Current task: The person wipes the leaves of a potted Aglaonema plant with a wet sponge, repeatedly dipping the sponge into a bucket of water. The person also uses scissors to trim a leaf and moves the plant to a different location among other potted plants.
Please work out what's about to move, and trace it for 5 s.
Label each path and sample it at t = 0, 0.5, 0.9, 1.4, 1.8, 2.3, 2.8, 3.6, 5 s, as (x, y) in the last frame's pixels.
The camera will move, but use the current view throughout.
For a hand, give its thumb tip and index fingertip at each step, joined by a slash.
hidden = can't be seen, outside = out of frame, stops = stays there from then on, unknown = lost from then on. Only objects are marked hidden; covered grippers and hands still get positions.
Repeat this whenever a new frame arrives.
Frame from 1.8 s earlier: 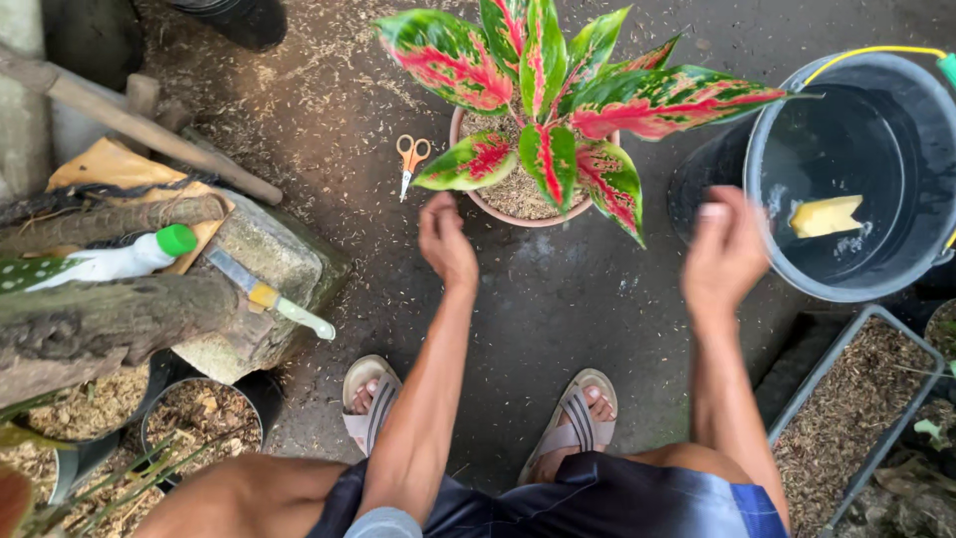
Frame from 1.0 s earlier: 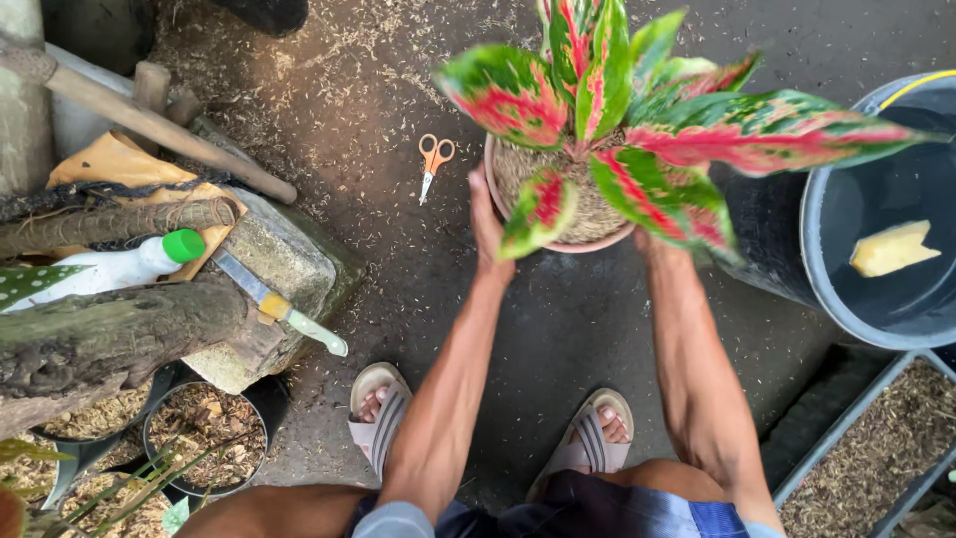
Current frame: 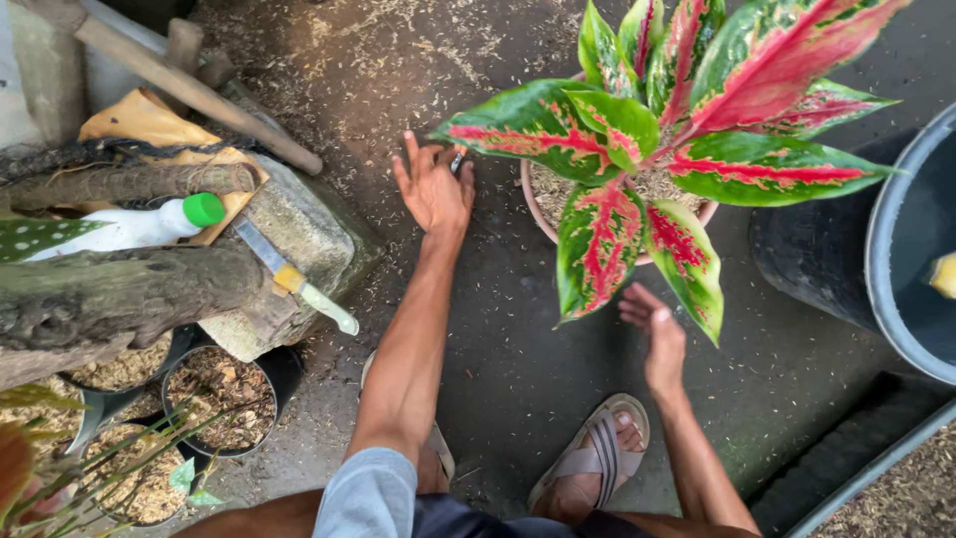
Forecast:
orange-handled scissors: (457, 161) (515, 260) (567, 347) (681, 388) (770, 255) (753, 202) (755, 206) (757, 193) (747, 221)
left hand: (463, 164)/(453, 151) (462, 173)/(444, 155) (537, 347)/(535, 333) (716, 464)/(730, 421) (633, 152)/(656, 148) (608, 162)/(621, 140) (616, 163)/(625, 143) (626, 163)/(637, 147) (627, 129)/(653, 117)
right hand: (665, 309)/(638, 286) (601, 348)/(595, 322) (578, 358)/(571, 340) (648, 398)/(641, 357) (741, 289)/(762, 244) (719, 244)/(731, 193) (711, 245)/(728, 204) (703, 235)/(721, 194) (737, 240)/(736, 200)

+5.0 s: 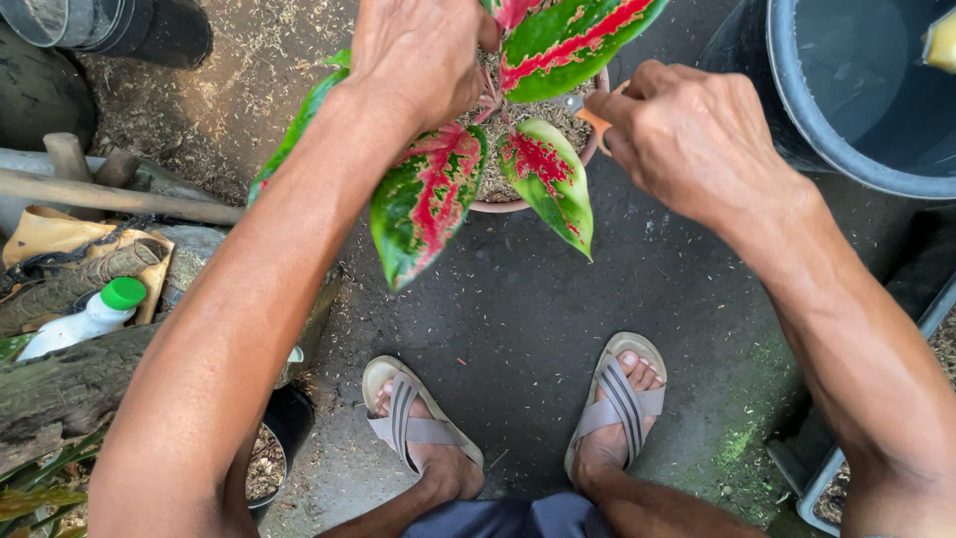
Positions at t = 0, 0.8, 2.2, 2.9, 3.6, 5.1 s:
orange-handled scissors: (589, 114) (554, 131) hidden hidden (623, 164) (471, 284)
small pale plant clipping: hidden hidden hidden hidden (392, 17) (433, 215)
left hand: (468, 70)/(487, 46) (479, 70)/(470, 52) (479, 78)/(477, 40) (477, 77)/(475, 58) (354, 46)/(358, 24) (429, 223)/(435, 216)
right hand: (615, 133)/(594, 93) (582, 156)/(546, 113) (511, 103)/(507, 76) (500, 92)/(509, 83) (681, 209)/(671, 163) (584, 142)/(585, 100)

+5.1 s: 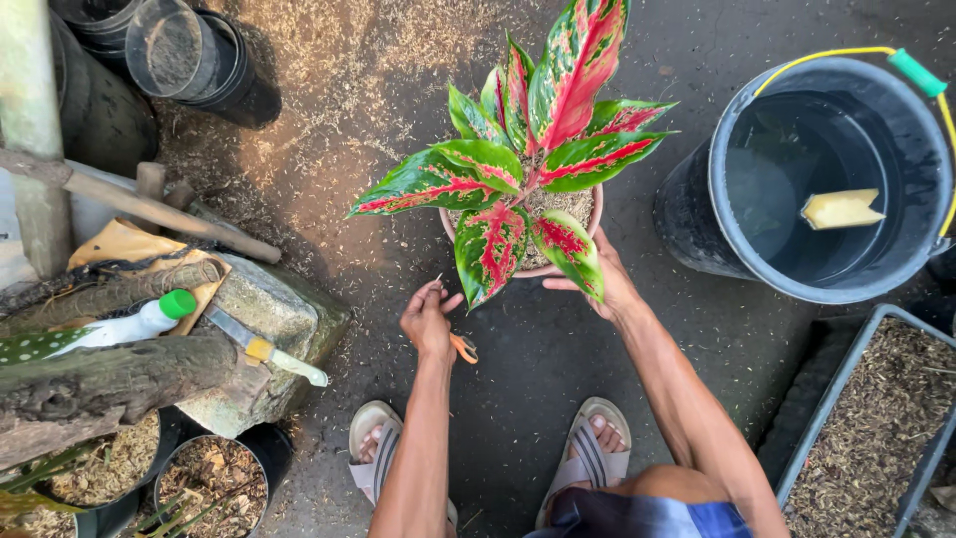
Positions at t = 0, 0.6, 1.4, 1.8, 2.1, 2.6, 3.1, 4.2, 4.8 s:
red and green Aglaonema in terracotta-colored pot: (526, 187) (538, 175) (857, 479) outside outside outside outside outside outside
orange-handled scissors: (460, 345) (438, 363) (425, 307) (413, 259) (480, 238) (653, 307) (750, 347) outside outside
small pale plant clipping: (438, 281) (412, 300) (373, 160) (481, 147) (562, 130) (796, 236) (923, 267) outside outside
left hand: (433, 287)/(438, 282) (409, 305)/(412, 298) (363, 167)/(375, 156) (468, 158)/(482, 142) (545, 133)/(557, 119) (784, 240)/(799, 229) (914, 274)/(921, 256) outside outside
right hand: (572, 240)/(574, 212) (576, 233)/(568, 212) (812, 440)/(788, 374) outside/(861, 495) outside outside outside outside outside

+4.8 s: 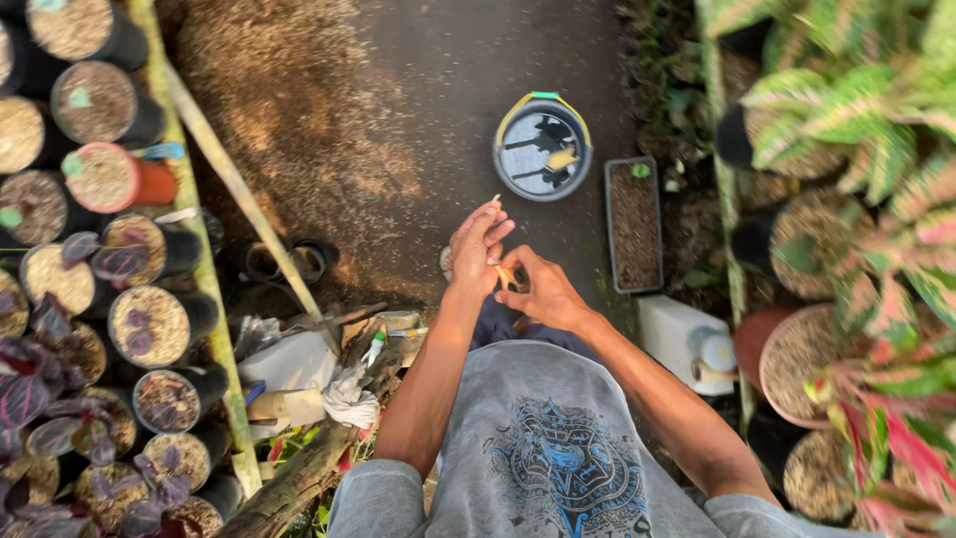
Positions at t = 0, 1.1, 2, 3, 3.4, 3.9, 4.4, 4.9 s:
orange-handled scissors: (505, 276) (538, 177) (512, 188) (529, 155) (505, 205) (475, 193) (487, 212) (468, 233)
small pale plant clipping: (496, 199) (362, 97) hidden hidden hidden hidden hidden hidden
pink-speckled Aglaonema in black pot: (844, 251) (844, 251) (844, 251) (844, 251) (844, 251) (844, 251) (844, 251) (870, 155)
left hand: (490, 214)/(495, 206) (370, 110)/(366, 108) (338, 12)/(330, 2) (527, 166)/(531, 164) (508, 206)/(508, 207) (476, 194)/(475, 197) (485, 211)/(486, 216) (469, 233)/(470, 240)
right hand: (498, 300)/(509, 267) (534, 196)/(548, 173) (508, 206)/(522, 187) (568, 180)/(579, 146) (669, 243)/(687, 233) (786, 216)/(752, 209) (751, 212)/(751, 220) (736, 235)/(744, 237)

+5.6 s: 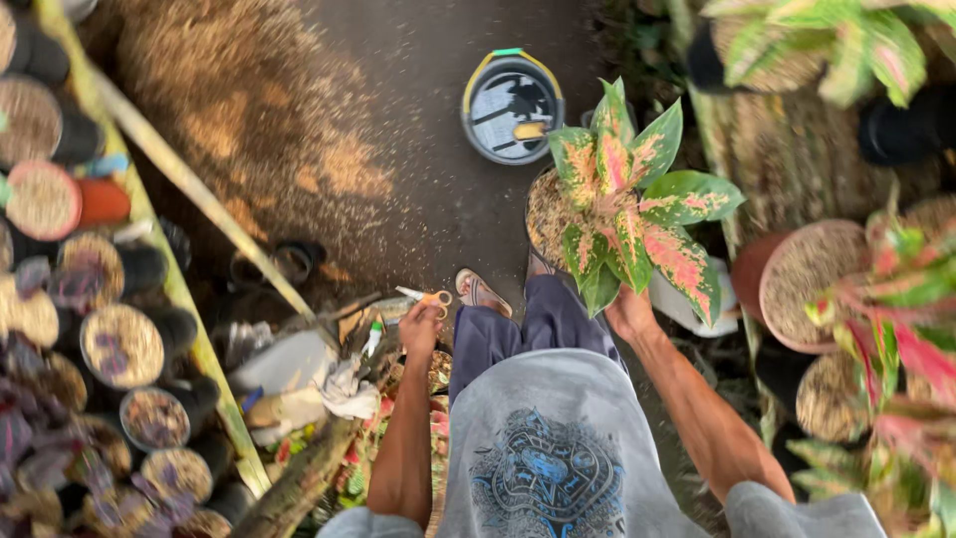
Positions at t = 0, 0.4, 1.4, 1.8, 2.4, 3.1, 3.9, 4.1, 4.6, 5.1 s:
pink-speckled Aglaonema in black pot: (600, 209) (435, 238) (405, 198) (397, 195) (409, 205) stops
yellow sponge: (529, 131) (529, 131) (529, 131) (529, 131) (529, 131) (533, 148) (537, 168) (501, 227) (447, 214) (448, 223)
left hand: (435, 301)/(436, 298) (431, 322)/(431, 313) (421, 309)/(416, 310) (422, 289)/(411, 292) (441, 248)/(437, 250) (429, 254)/(430, 254) (425, 232)/(430, 228) (436, 236)/(431, 226) (441, 239)/(429, 227) (444, 239)/(431, 226)
right hand: (611, 262)/(605, 238) (518, 290)/(510, 286) (465, 239)/(463, 235) (451, 239)/(450, 240) (518, 170)/(524, 155) (528, 144)/(524, 144) (511, 184)/(498, 175) (461, 228)/(460, 231) (424, 224)/(417, 214) (430, 228)/(424, 224)

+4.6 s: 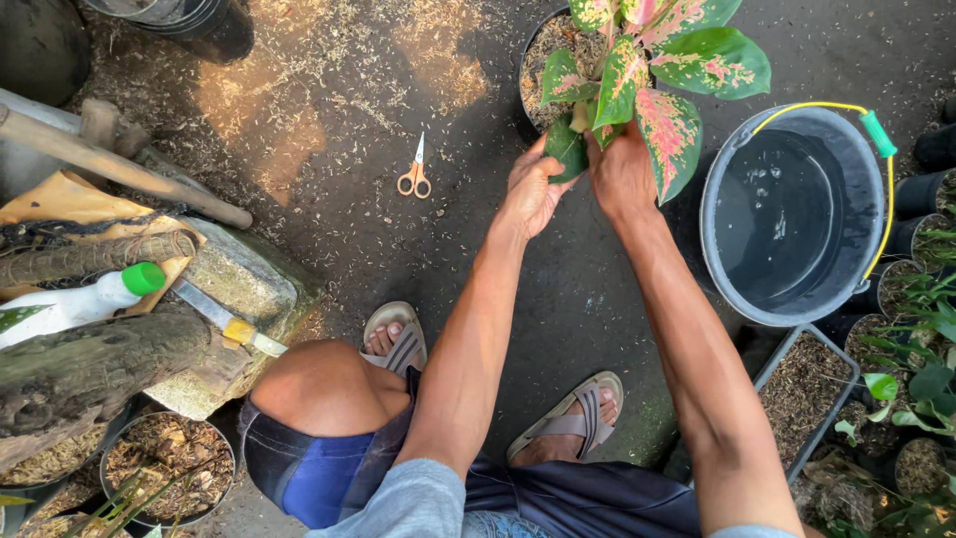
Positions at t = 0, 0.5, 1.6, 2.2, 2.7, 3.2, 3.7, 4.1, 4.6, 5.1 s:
yellow sponge: (586, 118) (565, 126) (614, 148) (618, 164) (637, 148) (637, 150) (776, 175) (812, 152) (743, 152) hidden
left hand: (563, 167)/(568, 122) (565, 171)/(568, 123) (505, 125)/(578, 122) (585, 130)/(587, 113) (583, 124)/(569, 142) (556, 111)/(560, 111) (567, 153)/(573, 150) (617, 153)/(634, 157) (611, 150)/(614, 141) (611, 153)/(607, 138)
right hand: (587, 130)/(601, 100) (581, 143)/(582, 124) (607, 163)/(604, 147) (604, 175)/(598, 170) (568, 176)/(575, 162) (576, 169)/(584, 157) (673, 210)/(670, 192) (725, 176)/(712, 154) (711, 150)/(699, 142) (642, 130)/(643, 127)

